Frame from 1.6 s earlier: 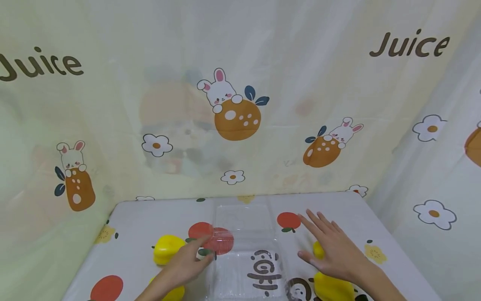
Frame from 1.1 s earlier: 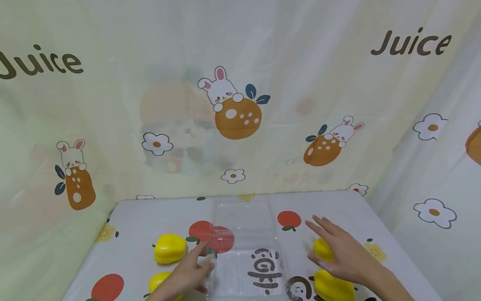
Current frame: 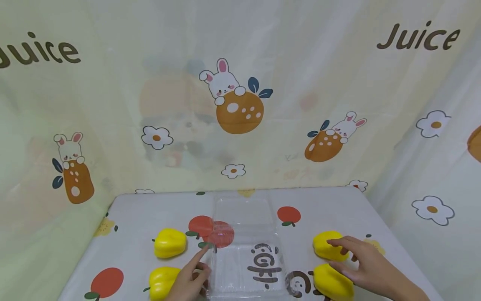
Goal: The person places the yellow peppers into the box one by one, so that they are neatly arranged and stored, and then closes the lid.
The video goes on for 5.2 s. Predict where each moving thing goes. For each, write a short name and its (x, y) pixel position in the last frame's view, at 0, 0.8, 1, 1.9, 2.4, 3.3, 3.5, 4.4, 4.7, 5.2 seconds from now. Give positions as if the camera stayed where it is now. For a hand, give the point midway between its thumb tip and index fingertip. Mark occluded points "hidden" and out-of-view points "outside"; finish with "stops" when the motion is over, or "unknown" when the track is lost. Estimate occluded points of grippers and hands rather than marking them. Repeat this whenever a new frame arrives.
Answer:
yellow bell pepper: (333, 282) (333, 282) (333, 282) (333, 280) (328, 272) (309, 257) (303, 253) (283, 243) (275, 241) (268, 240)
right hand: (331, 252) (339, 263) (340, 266) (337, 272) (332, 264) (313, 252) (308, 249) (289, 238) (283, 235) (276, 235)

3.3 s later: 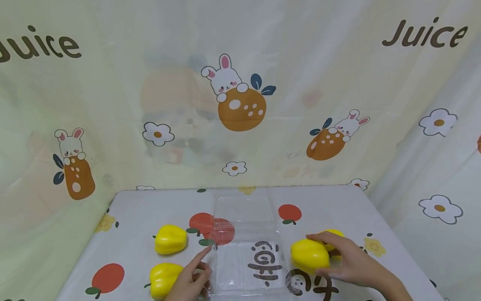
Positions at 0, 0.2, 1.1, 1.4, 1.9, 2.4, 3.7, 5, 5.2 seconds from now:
yellow bell pepper: (310, 256) (304, 252) (284, 241) (276, 239) (268, 239) (266, 239) (263, 245) stops
right hand: (314, 251) (309, 247) (290, 237) (284, 234) (277, 233) (274, 234) (271, 239) (277, 237) (281, 233)

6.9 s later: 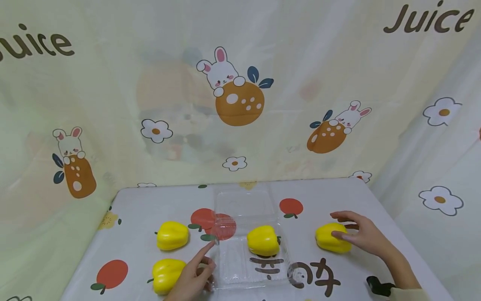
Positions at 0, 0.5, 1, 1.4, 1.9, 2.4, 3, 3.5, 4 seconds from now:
yellow bell pepper: (333, 237) (334, 237) (333, 237) (323, 232) (306, 233) (294, 240) (279, 249) (274, 255) (273, 260)
right hand: (335, 221) (339, 227) (339, 227) (329, 224) (314, 226) (300, 231) (287, 240) (282, 247) (279, 252)

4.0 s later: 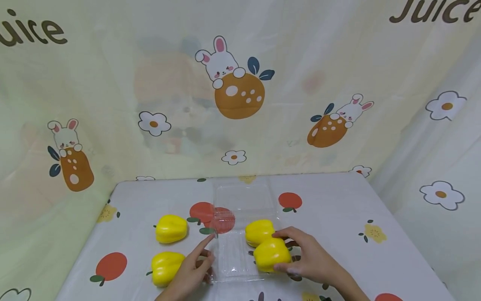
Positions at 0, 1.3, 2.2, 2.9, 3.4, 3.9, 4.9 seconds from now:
right hand: (278, 247) (276, 251) (274, 254) (276, 248) (288, 232) stops

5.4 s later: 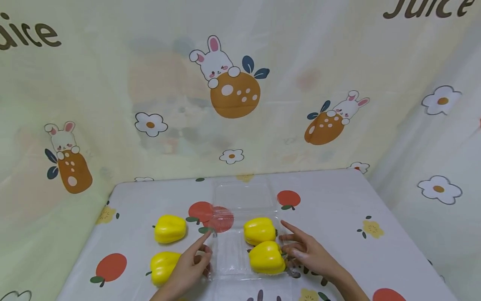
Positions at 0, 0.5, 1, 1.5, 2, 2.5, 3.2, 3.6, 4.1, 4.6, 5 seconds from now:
yellow bell pepper: (165, 268) (165, 268) (165, 268) (165, 268) (169, 268) (168, 267) (169, 265) (174, 261) (177, 256) (182, 253) (188, 253)
left hand: (221, 239) (213, 234) (185, 233) (172, 243) (177, 261) (177, 261) (178, 259) (181, 254) (184, 249) (189, 246) (193, 244)

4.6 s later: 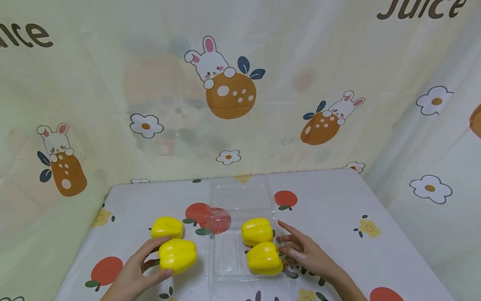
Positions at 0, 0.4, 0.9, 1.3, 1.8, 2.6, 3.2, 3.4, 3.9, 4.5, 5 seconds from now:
yellow bell pepper: (178, 256) (183, 255) (192, 255) (199, 254) (207, 254) (218, 252) (226, 255) (226, 255) (229, 258) stops
left hand: (186, 248) (190, 246) (198, 245) (206, 245) (213, 245) (223, 244) (230, 247) (232, 247) (234, 250) stops

